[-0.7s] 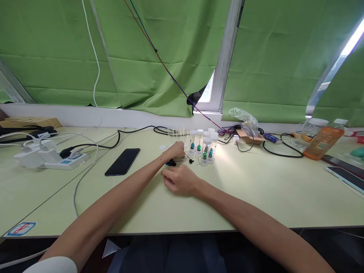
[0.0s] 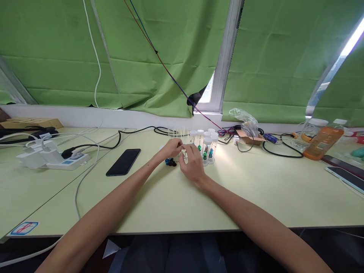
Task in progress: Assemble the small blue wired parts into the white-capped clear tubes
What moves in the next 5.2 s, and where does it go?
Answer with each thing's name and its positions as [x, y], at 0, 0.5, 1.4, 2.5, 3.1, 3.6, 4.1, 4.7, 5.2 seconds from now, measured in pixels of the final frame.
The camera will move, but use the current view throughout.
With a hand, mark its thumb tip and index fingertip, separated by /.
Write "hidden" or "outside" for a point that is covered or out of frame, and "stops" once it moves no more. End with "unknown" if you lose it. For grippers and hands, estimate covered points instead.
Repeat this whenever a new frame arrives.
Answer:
round white cap: hidden hidden [161, 150] [160, 153] [161, 150] [164, 147] [178, 158] [180, 169] [179, 170]
left hand: [181, 148]/[182, 150] [180, 150]/[179, 154] [160, 152]/[163, 147] [161, 155]/[161, 153] [159, 145]/[160, 155] [163, 141]/[166, 148] [178, 152]/[179, 158] [184, 163]/[183, 167] [177, 156]/[177, 158]
right hand: [183, 154]/[179, 147] [184, 152]/[180, 147] [184, 155]/[180, 155] [187, 156]/[181, 155] [190, 158]/[184, 158] stops

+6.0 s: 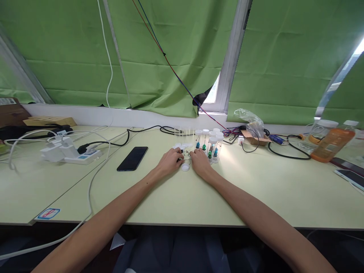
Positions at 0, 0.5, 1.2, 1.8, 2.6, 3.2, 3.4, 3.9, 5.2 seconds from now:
left hand: [183, 159]/[184, 162] [183, 159]/[183, 162] [181, 160]/[182, 163] [181, 160]/[182, 163] [184, 159]/[184, 162] [182, 160]/[183, 163] [182, 161]/[183, 164] [182, 153]/[183, 155] [173, 153]/[176, 153]
right hand: [195, 158]/[190, 157] [191, 160]/[187, 159] [189, 163]/[184, 160] [189, 161]/[184, 160] [193, 158]/[188, 157] [194, 158]/[190, 157] [195, 158]/[190, 157] [190, 156]/[187, 156] [192, 154]/[187, 153]

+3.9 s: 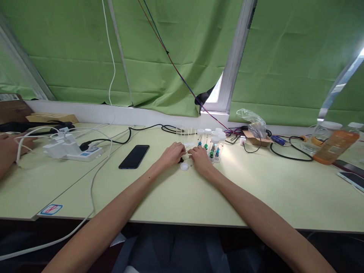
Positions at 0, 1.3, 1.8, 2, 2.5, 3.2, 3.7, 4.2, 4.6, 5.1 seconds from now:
small blue wired part: hidden [174, 159] [174, 159] [174, 159] [177, 153] [182, 151] [184, 151] stops
left hand: [184, 152]/[184, 154] [175, 152]/[178, 152] [171, 161]/[177, 160] [172, 162]/[176, 162] [176, 155]/[175, 154] [184, 151]/[183, 151] [185, 151]/[184, 151] [183, 150]/[185, 149] [184, 152]/[187, 150] [188, 150]/[187, 148]
right hand: [191, 155]/[188, 155] [193, 153]/[188, 152] [192, 153]/[187, 151] [191, 153]/[186, 151] [192, 149]/[187, 148] stops

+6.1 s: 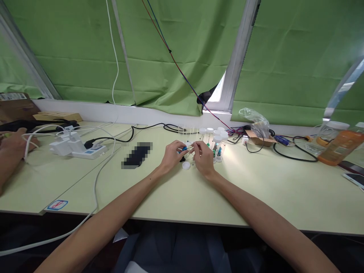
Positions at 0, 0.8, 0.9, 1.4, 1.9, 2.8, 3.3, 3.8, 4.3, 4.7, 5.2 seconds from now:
left hand: [189, 150]/[188, 148] [189, 151]/[189, 148] [190, 151]/[189, 149] [191, 151]/[191, 149] [193, 154]/[195, 151] [193, 152]/[193, 150] [194, 155]/[194, 151] [191, 149]/[191, 148] [191, 148]/[189, 147] [189, 146]/[186, 146] [189, 146]/[186, 146]
right hand: [196, 144]/[192, 147] [196, 145]/[191, 147] [195, 145]/[191, 148] [195, 145]/[191, 147] [195, 145]/[192, 147] [199, 143]/[196, 141] [199, 143]/[195, 143] [199, 143]/[195, 143] [197, 159]/[191, 155] [195, 157]/[192, 151] [192, 155]/[188, 147]

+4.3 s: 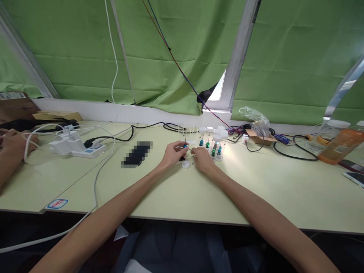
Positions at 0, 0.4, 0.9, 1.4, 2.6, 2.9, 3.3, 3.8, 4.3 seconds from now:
small blue wired part: [185, 146] [182, 144] [182, 144] [183, 144] [182, 143] [179, 142] stops
left hand: [191, 147]/[188, 146] [189, 146]/[186, 145] [188, 145]/[186, 145] [188, 146]/[186, 145] [187, 145]/[185, 144] [184, 143]/[183, 143] stops
right hand: [197, 158]/[191, 154] [195, 156]/[192, 150] [192, 154]/[188, 146] [194, 155]/[190, 146] [201, 143]/[194, 141] [202, 140]/[197, 139] [201, 150]/[197, 151] [203, 156]/[201, 154] [205, 155]/[199, 155]

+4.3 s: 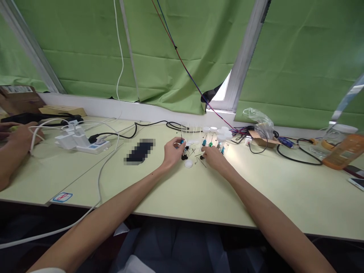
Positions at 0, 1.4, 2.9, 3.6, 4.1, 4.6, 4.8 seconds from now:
small blue wired part: [182, 141] [174, 138] stops
left hand: [187, 141]/[185, 142] [178, 138]/[177, 138] stops
right hand: [207, 155]/[202, 154] [195, 152]/[187, 146] [198, 151]/[189, 146] [185, 150]/[179, 150] [188, 148]/[183, 150] [193, 145]/[187, 145] [192, 147]/[187, 147]

